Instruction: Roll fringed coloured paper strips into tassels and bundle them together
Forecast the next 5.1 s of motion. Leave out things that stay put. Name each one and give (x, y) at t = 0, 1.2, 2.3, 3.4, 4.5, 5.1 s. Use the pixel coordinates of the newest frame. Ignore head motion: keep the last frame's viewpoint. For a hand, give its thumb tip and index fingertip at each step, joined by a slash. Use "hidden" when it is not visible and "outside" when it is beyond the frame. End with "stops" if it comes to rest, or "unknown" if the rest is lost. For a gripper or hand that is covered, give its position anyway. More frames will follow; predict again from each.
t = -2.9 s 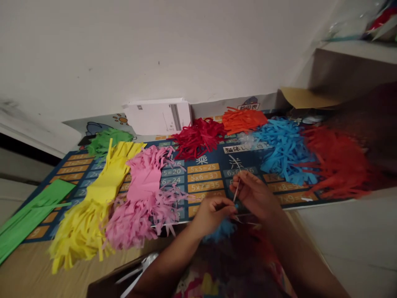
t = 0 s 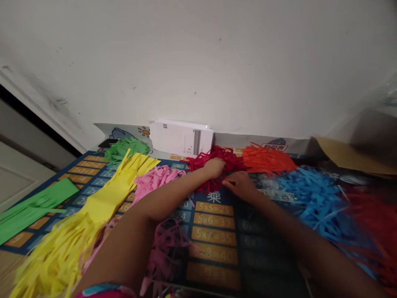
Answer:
left hand: (225, 169)/(225, 168) (224, 169)/(224, 166) (230, 171)/(227, 167) (235, 172)/(229, 170) (234, 173)/(230, 170) (230, 170)/(227, 168)
right hand: (222, 183)/(221, 184) (237, 173)/(235, 176) (235, 173)/(233, 173) (236, 175)/(235, 175) (238, 176)/(239, 177) (235, 178)/(235, 178)

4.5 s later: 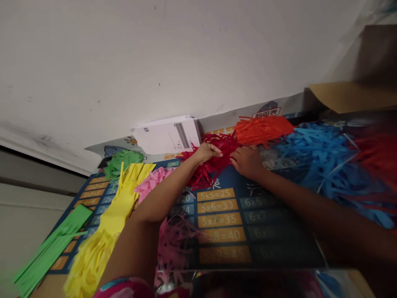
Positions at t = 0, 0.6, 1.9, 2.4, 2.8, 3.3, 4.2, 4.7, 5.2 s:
red fringed paper strip: (217, 157) (217, 157) (197, 136) (125, 142) (101, 276) (120, 219) (148, 204) (202, 245) (271, 232)
left hand: (226, 156)/(221, 154) (222, 154)/(218, 152) (169, 95)/(172, 95) (52, 111)/(83, 110) outside/(29, 287) (57, 227)/(72, 213) (144, 206)/(152, 204) (182, 267)/(187, 263) (240, 244)/(247, 244)
right hand: (231, 158)/(232, 158) (228, 160)/(229, 161) (208, 160)/(212, 155) (163, 215)/(151, 197) outside/(89, 278) (208, 178)/(200, 170) (201, 265)/(182, 245) unknown

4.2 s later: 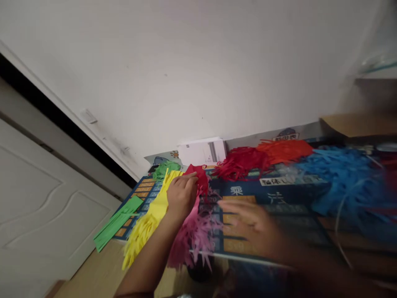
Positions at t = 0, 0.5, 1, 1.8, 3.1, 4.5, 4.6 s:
red fringed paper strip: (197, 180) (229, 209) (287, 223) (259, 222) (263, 222) (261, 218) (261, 217)
left hand: (195, 180)/(200, 180) (216, 221)/(219, 218) (260, 234)/(266, 235) (239, 242)/(248, 223) (250, 214)/(248, 214) (246, 219)/(248, 221) (245, 218)/(245, 218)

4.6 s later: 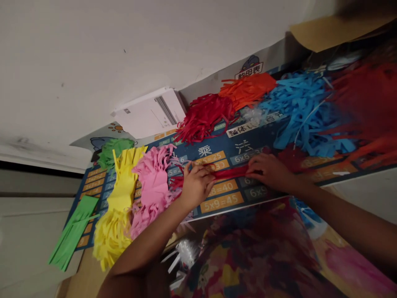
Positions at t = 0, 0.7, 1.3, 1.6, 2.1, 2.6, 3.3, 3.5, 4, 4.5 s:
left hand: (216, 180)/(216, 180) (216, 175)/(213, 178) (224, 182)/(224, 174) (222, 175)/(222, 175) (215, 177)/(212, 178) (214, 176)/(211, 180) (224, 174)/(219, 176) (221, 177)/(220, 176) (218, 182)/(218, 182) (217, 180)/(215, 183)
right hand: (246, 172)/(247, 174) (242, 166)/(252, 171) (243, 173)/(243, 174) (233, 175)/(234, 173) (242, 167)/(244, 170) (242, 166)/(247, 169) (230, 169)/(233, 170) (236, 173)/(235, 174) (243, 171)/(246, 172) (244, 171)/(248, 173)

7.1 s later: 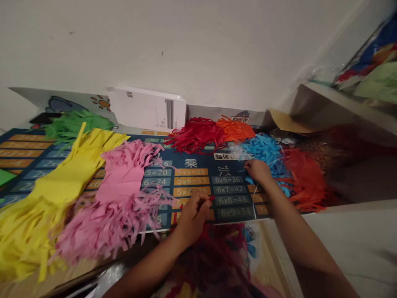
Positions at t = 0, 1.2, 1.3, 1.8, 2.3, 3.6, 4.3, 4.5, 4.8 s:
red fringed paper strip: (208, 228) (219, 218) (221, 218) (220, 225) (221, 226) (226, 221) (227, 236) (229, 254) (223, 264)
thin white string: (255, 192) (255, 192) (255, 192) (255, 192) (255, 192) (255, 192) (271, 183) (254, 214) (256, 218)
left hand: (210, 199)/(208, 205) (220, 203)/(224, 204) (221, 203)/(225, 204) (224, 205)/(226, 208) (227, 212)/(227, 204) (227, 208)/(228, 208) (238, 214)/(235, 217) (249, 229)/(243, 233) (225, 248)/(222, 255)
right hand: (246, 165)/(244, 166) (226, 200)/(230, 199) (227, 200)/(231, 200) (228, 202)/(230, 201) (225, 210)/(229, 204) (229, 211)/(229, 207) (256, 196)/(253, 199) (250, 202)/(248, 209) (295, 180)/(297, 184)

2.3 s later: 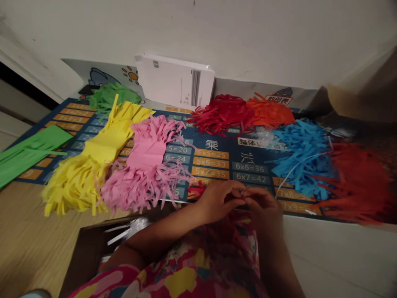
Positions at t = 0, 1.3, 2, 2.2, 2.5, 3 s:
red fringed paper strip: (236, 211) (242, 208) (243, 223) (241, 239) (232, 245) (229, 254)
thin white string: (291, 171) (291, 171) (298, 178) (264, 201) (269, 207) (269, 217)
left hand: (245, 200)/(247, 192) (246, 195)/(247, 196) (259, 205)/(253, 207) (269, 222)/(260, 224) (237, 232)/(232, 237) (237, 225)/(234, 225)
right hand: (243, 197)/(247, 192) (247, 199)/(248, 195) (282, 191)/(276, 192) (276, 195)/(271, 202) (347, 183)/(348, 188) (323, 193)/(317, 199)

